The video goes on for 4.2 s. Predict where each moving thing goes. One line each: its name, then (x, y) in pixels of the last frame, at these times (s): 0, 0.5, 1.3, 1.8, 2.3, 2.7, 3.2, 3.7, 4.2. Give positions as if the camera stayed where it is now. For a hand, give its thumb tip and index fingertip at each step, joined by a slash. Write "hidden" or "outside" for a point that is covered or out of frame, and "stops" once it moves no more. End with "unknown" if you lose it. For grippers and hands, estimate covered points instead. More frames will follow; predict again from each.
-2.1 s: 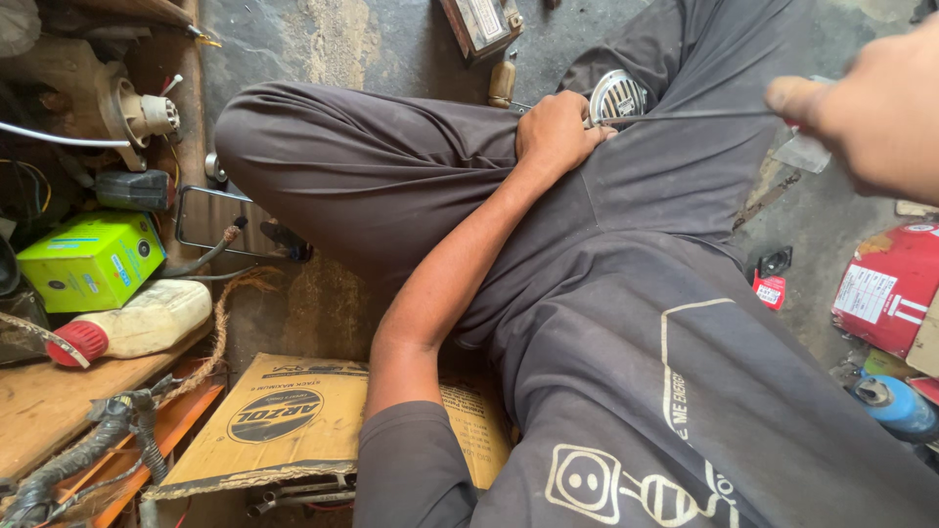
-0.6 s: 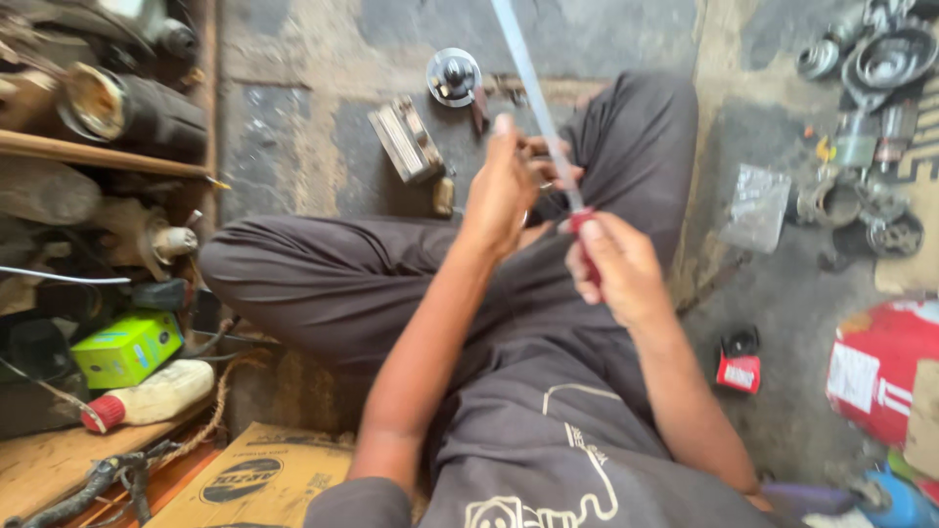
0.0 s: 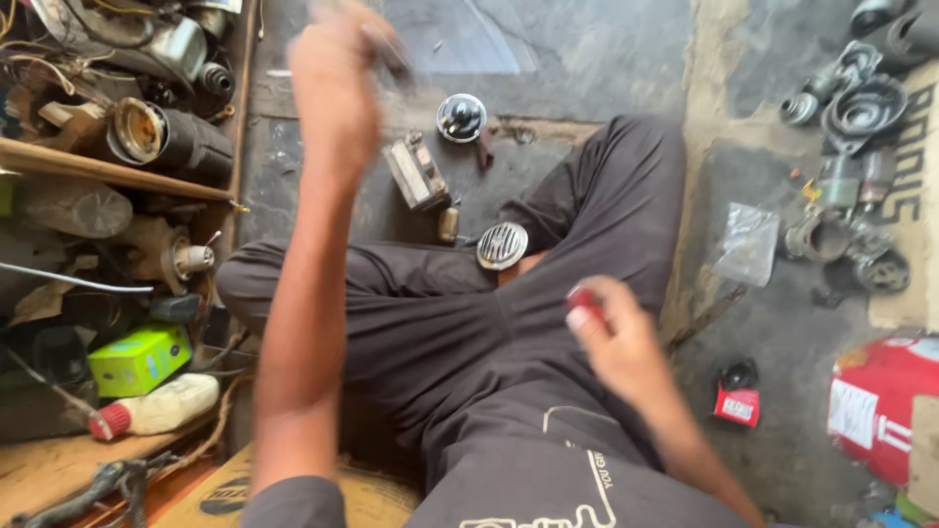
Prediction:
long screwdriver with red handle: (582, 299) (478, 188) (514, 208) (476, 176) (595, 172) (491, 169) (516, 178) (529, 173) (530, 169)
round horn with chrome grille: (502, 245) (502, 245) (502, 245) (502, 245) (502, 245) (494, 238) (519, 213) (544, 213) (543, 215)
small metal wrench: (387, 56) hidden hidden hidden (410, 195) (461, 260) (472, 200) (498, 209) (472, 226)
left hand: (372, 40)/(385, 55) (491, 140)/(453, 170) (530, 158)/(489, 186) (560, 242)/(512, 253) (408, 200)/(417, 199) (460, 261)/(468, 262) (489, 205)/(492, 176) (511, 219)/(518, 191) (456, 235)/(467, 222)
right hand: (576, 313)/(582, 288) (565, 282)/(567, 247) (576, 276)/(554, 267) (568, 290)/(530, 301) (573, 245)/(590, 232) (487, 215)/(501, 194) (521, 178)/(509, 195) (555, 173)/(526, 191) (554, 184)/(532, 193)

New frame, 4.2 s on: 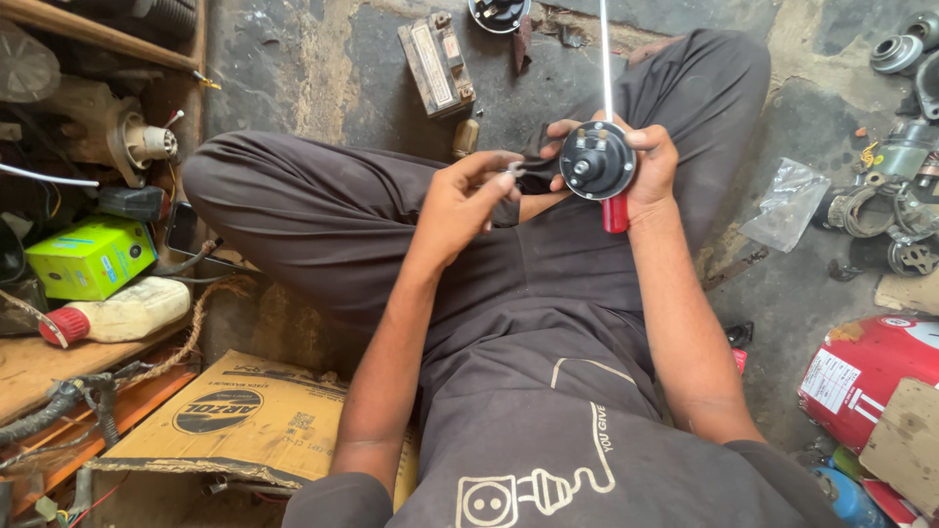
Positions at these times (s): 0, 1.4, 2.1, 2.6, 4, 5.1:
long screwdriver with red handle: (609, 106) (563, 116) (560, 141) (637, 228) (557, 290) (535, 283)
round horn with chrome grille: (597, 160) (542, 168) (542, 176) (530, 182) (496, 189) (489, 192)
small metal wrench: (525, 169) (498, 169) (501, 181) (492, 190) (457, 203) (451, 205)
left hand: (506, 178)/(519, 162) (520, 183)/(518, 183) (518, 182)/(507, 175) (507, 200)/(497, 192) (469, 208)/(464, 200) (461, 207)/(457, 200)
right hand: (636, 131)/(603, 137) (539, 148)/(556, 137) (557, 190)/(577, 176) (662, 307)/(679, 256) (616, 365)/(594, 320) (598, 358)/(573, 313)

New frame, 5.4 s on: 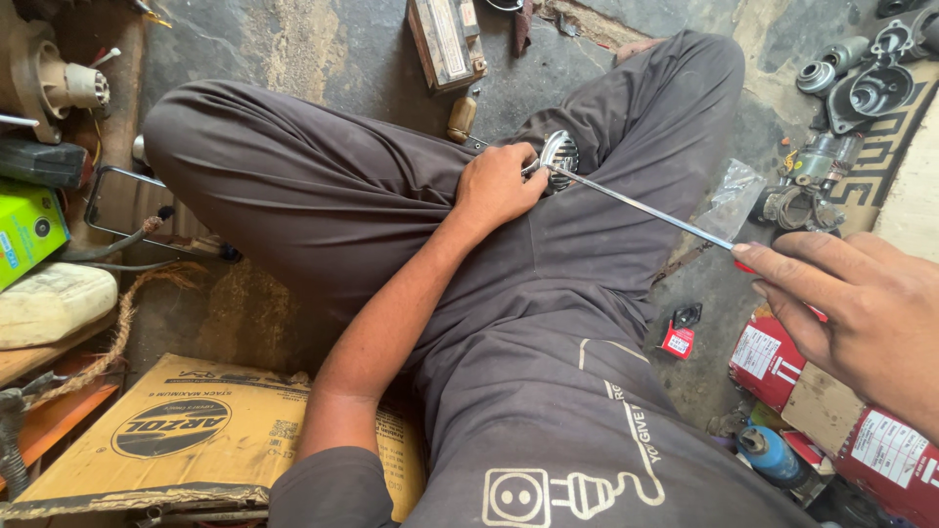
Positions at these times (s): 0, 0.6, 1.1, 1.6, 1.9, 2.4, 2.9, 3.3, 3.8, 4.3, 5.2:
long screwdriver with red handle: (690, 227) (685, 225) (686, 210) (668, 233) (665, 229) (657, 226) (649, 239) (642, 236) (633, 229) (638, 238) (612, 232)
round horn with chrome grille: (556, 158) (553, 159) (549, 162) (545, 175) (544, 177) (544, 181) (540, 184) (531, 186) (528, 188) (531, 192) (520, 195)
small metal wrench: (530, 167) (527, 168) (524, 170) (518, 179) (515, 182) (516, 185) (513, 188) (505, 190) (501, 193) (504, 198) (493, 200)
left hand: (545, 170)/(532, 165) (547, 173)/(526, 169) (550, 187)/(522, 171) (540, 205)/(519, 178) (538, 208)/(518, 178) (539, 210)/(521, 180) (541, 197)/(512, 187) (529, 215)/(506, 188) (518, 217)/(503, 191) (521, 219)/(503, 197) (519, 215)/(495, 200)
right hand: (765, 293)/(741, 253) (764, 285)/(737, 247) (742, 251)/(763, 226) (711, 267)/(750, 267) (710, 265)/(759, 259) (736, 250)/(763, 223) (703, 288)/(709, 239) (679, 261)/(707, 242) (670, 253)/(701, 245) (684, 269)/(708, 248) (641, 248)/(671, 243)

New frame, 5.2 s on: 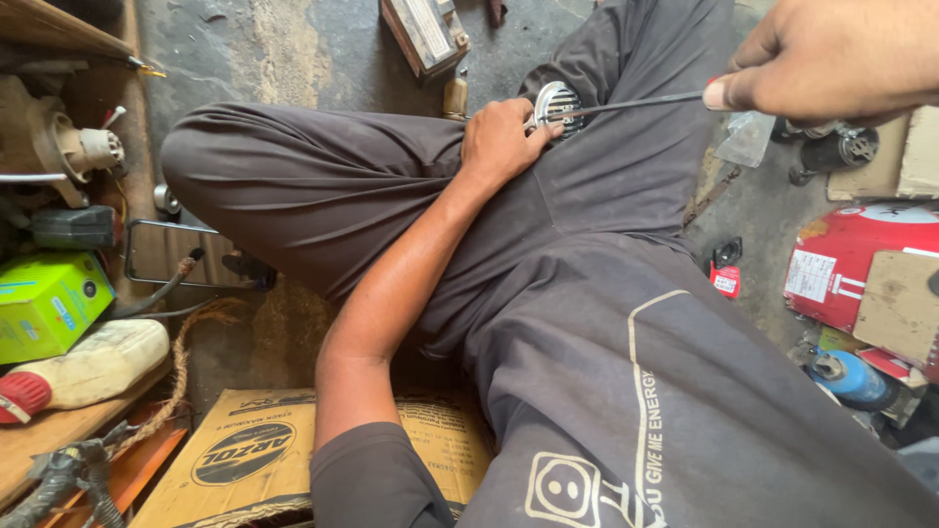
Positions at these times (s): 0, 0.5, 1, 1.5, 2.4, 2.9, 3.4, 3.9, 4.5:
long screwdriver with red handle: (675, 98) (686, 99) (681, 91) (683, 90) (679, 92) (679, 85) (679, 77) (701, 83) (702, 113)
right hand: (715, 98)/(743, 91) (732, 116)/(758, 85) (715, 75)/(773, 87) (714, 87)/(751, 94) (717, 83)/(733, 77) unknown

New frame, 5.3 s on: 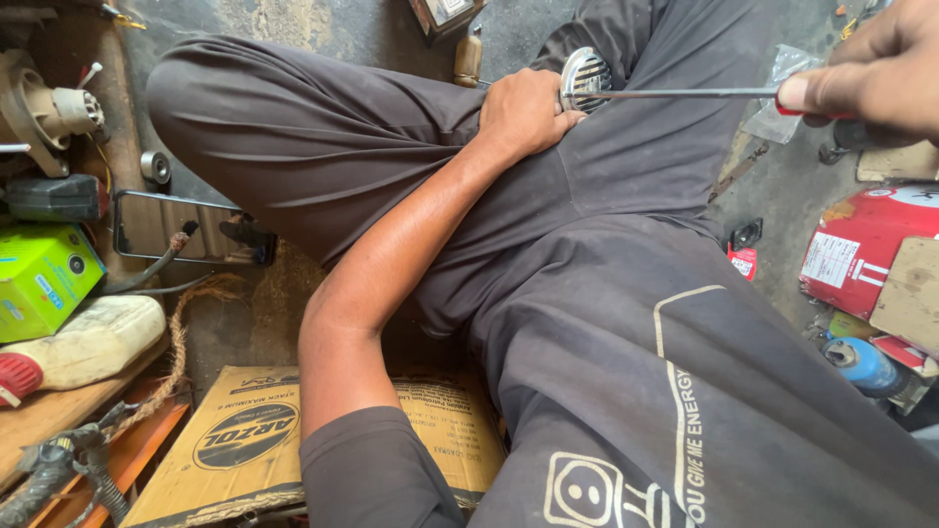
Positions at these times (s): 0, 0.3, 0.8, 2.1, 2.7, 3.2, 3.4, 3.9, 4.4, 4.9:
long screwdriver with red handle: (726, 92) (727, 92) (727, 73) (755, 71) (773, 106) (763, 111) (765, 106) (767, 109) (761, 111) (759, 112)
round horn with chrome grille: (585, 79) (584, 79) (584, 79) (587, 74) (595, 65) stops
left hand: (584, 117)/(561, 104) (583, 114)/(557, 101) (583, 116)/(558, 103) (594, 107)/(564, 100) (602, 87)/(572, 89) (601, 84)/(572, 86) stops
right hand: (792, 99)/(810, 98) (786, 110)/(817, 74) (812, 76)/(801, 33) (829, 83)/(833, 61) (853, 133)/(839, 127) (838, 139)/(828, 123) (844, 132)/(835, 114) (847, 129)/(836, 118) (846, 135)/(834, 122) (837, 134)/(829, 126)

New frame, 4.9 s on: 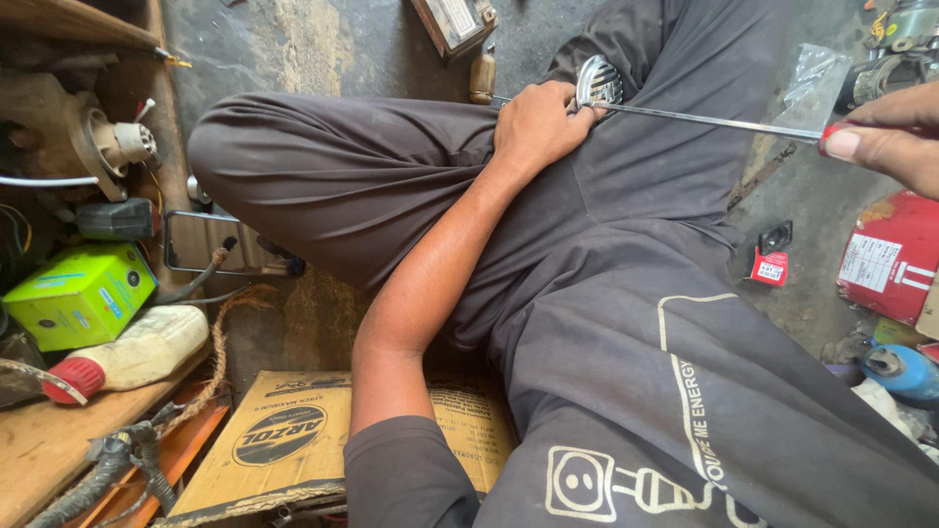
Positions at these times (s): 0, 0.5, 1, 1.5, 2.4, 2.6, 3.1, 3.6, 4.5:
long screwdriver with red handle: (760, 128) (755, 127) (757, 128) (756, 130) (753, 116) (745, 115) (728, 91) (723, 117) (723, 137)
right hand: (838, 148)/(832, 140) (822, 149)/(827, 136) (826, 146)/(826, 136) (831, 149)/(826, 141) (824, 133)/(825, 122) (802, 134)/(822, 110) (774, 120)/(802, 89) (769, 138)/(791, 122) (771, 172)/(798, 133)

